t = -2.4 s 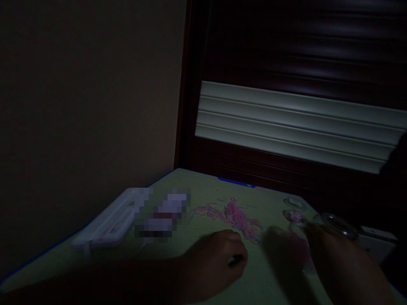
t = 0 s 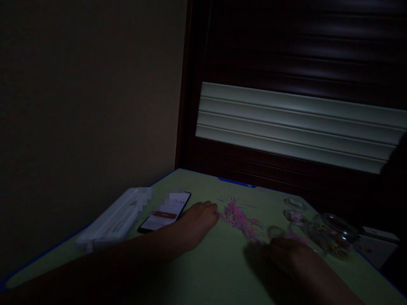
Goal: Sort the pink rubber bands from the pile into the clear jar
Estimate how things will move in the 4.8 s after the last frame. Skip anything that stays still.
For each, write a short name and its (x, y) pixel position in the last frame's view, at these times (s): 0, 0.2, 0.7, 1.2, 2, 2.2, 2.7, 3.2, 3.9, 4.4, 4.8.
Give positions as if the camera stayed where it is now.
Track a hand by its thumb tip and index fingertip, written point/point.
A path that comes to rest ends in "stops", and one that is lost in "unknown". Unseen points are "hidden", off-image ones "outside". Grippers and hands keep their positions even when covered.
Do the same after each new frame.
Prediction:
small rubber band: hidden hidden hidden hidden (235, 231) (247, 247) (249, 249) (251, 245) (276, 224) (304, 223) (307, 221)
left hand: (209, 220)/(214, 225) (209, 219)/(214, 224) (215, 220)/(217, 225) (220, 221)/(225, 224) (237, 232)/(233, 231) (247, 247)/(241, 244) (250, 256)/(245, 250) (249, 251)/(245, 249) (248, 254)/(245, 254) stops
right hand: (270, 258)/(266, 269) (269, 257)/(265, 268) (268, 260)/(265, 268) (267, 259)/(265, 270) (270, 258)/(264, 266) (268, 256)/(259, 258) (257, 257)/(254, 263) (273, 259)/(259, 259) (295, 237)/(279, 228) (327, 240)/(310, 236) (326, 243)/(308, 235)

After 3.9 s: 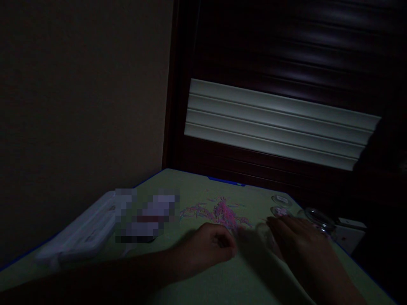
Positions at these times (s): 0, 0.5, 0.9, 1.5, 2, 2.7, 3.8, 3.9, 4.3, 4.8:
small rubber band: (265, 221) (290, 219) (292, 217) hidden hidden hidden hidden hidden hidden hidden
left hand: (237, 254)/(234, 254) (237, 255)/(232, 255) (235, 255)/(233, 255) (225, 270)/(232, 274) (211, 227)/(214, 236) (201, 213)/(207, 217) (199, 212)/(201, 219) stops
right hand: (282, 233)/(267, 225) (310, 234)/(295, 231) (309, 236)/(293, 231) (258, 244)/(248, 233) (251, 247)/(241, 244) (230, 242)/(225, 240) (238, 238)/(230, 237) (238, 238)/(230, 235) (240, 236)/(233, 236) (238, 237)/(233, 237)

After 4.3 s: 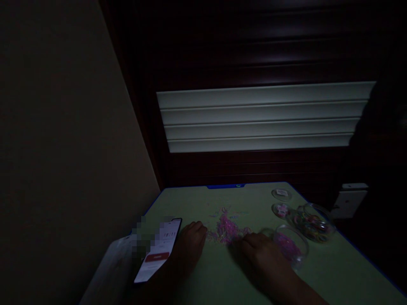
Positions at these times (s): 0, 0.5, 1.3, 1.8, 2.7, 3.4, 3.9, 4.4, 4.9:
small rubber band: hidden hidden hidden hidden (230, 254) (248, 238) (284, 224) (284, 221) hidden
left hand: (203, 232)/(207, 236) (204, 232)/(206, 238) (206, 232)/(209, 238) (206, 232)/(210, 237) (226, 257)/(230, 264) (221, 251)/(226, 258) (220, 251)/(223, 260) (218, 249)/(221, 255) (208, 235)/(211, 241)
right hand: (246, 252)/(239, 253) (244, 252)/(239, 254) (245, 252)/(240, 255) (244, 252)/(240, 254) (237, 261)/(233, 260) (252, 250)/(247, 251) (294, 224)/(284, 225) (293, 227)/(283, 227) (249, 257)/(244, 262)

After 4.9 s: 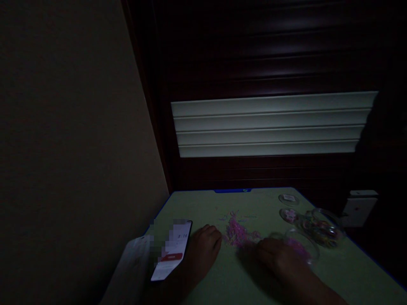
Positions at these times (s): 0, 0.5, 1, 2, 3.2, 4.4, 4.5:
small rubber band: hidden hidden hidden hidden (242, 260) (255, 241) (265, 234)
left hand: (218, 238)/(221, 244) (212, 236)/(215, 244) (209, 246)/(216, 250) (220, 249)/(227, 251) (233, 267)/(239, 272) (236, 263)/(242, 262) (234, 262)/(241, 261)
right hand: (259, 260)/(255, 265) (254, 263)/(252, 268) (255, 260)/(251, 264) (253, 259)/(254, 265) (251, 265)/(249, 269) (267, 249)/(259, 246) (277, 239)/(266, 237)

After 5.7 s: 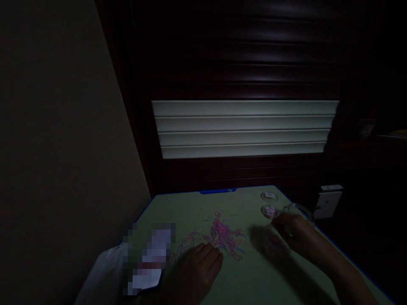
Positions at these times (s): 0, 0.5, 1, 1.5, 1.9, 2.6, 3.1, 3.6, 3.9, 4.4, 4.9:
small rubber band: hidden hidden hidden hidden hidden hidden hidden hidden (214, 245) (219, 250) (227, 260)
left hand: (215, 261)/(222, 262) (214, 262)/(222, 263) (207, 257)/(215, 257) (201, 249)/(205, 251) (199, 249)/(201, 249) (186, 252)/(194, 247) (189, 248)/(195, 248) (203, 242)/(210, 247) (210, 244)/(214, 249) (217, 247)/(218, 254) (225, 255)/(223, 261)
right hand: (279, 227)/(271, 230) (280, 227)/(271, 227) (263, 231)/(254, 231) (243, 252)/(243, 258) (244, 252)/(244, 258) (243, 251)/(244, 257) (242, 250)/(245, 258) (242, 251)/(245, 257) (242, 251)/(245, 257) (241, 256)/(242, 263) (235, 265)/(236, 267)

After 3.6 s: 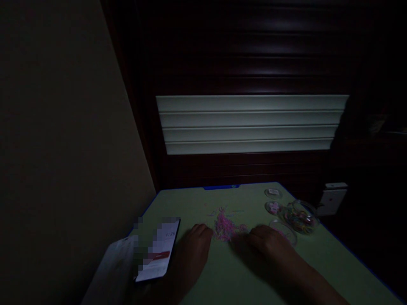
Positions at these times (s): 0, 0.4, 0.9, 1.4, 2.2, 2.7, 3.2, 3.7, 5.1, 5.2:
small rubber band: hidden (218, 239) (224, 244) (231, 253) (241, 237) (263, 218) (276, 217) (275, 221) hidden hidden
left hand: (208, 236)/(214, 241) (214, 238)/(219, 242) (221, 241)/(222, 248) (229, 248)/(228, 254) (229, 247)/(227, 253) (226, 246)/(224, 250) (227, 244)/(223, 250) (217, 236)/(217, 240) (207, 240)/(218, 235) (208, 240)/(219, 236)
right hand: (246, 245)/(248, 251) (246, 245)/(248, 251) (245, 250)/(245, 256) (240, 258)/(240, 260) (252, 246)/(248, 249) (277, 224)/(264, 217) (285, 218)/(276, 224) (287, 222)/(277, 227) (259, 242)/(253, 246) (259, 242)/(253, 245)

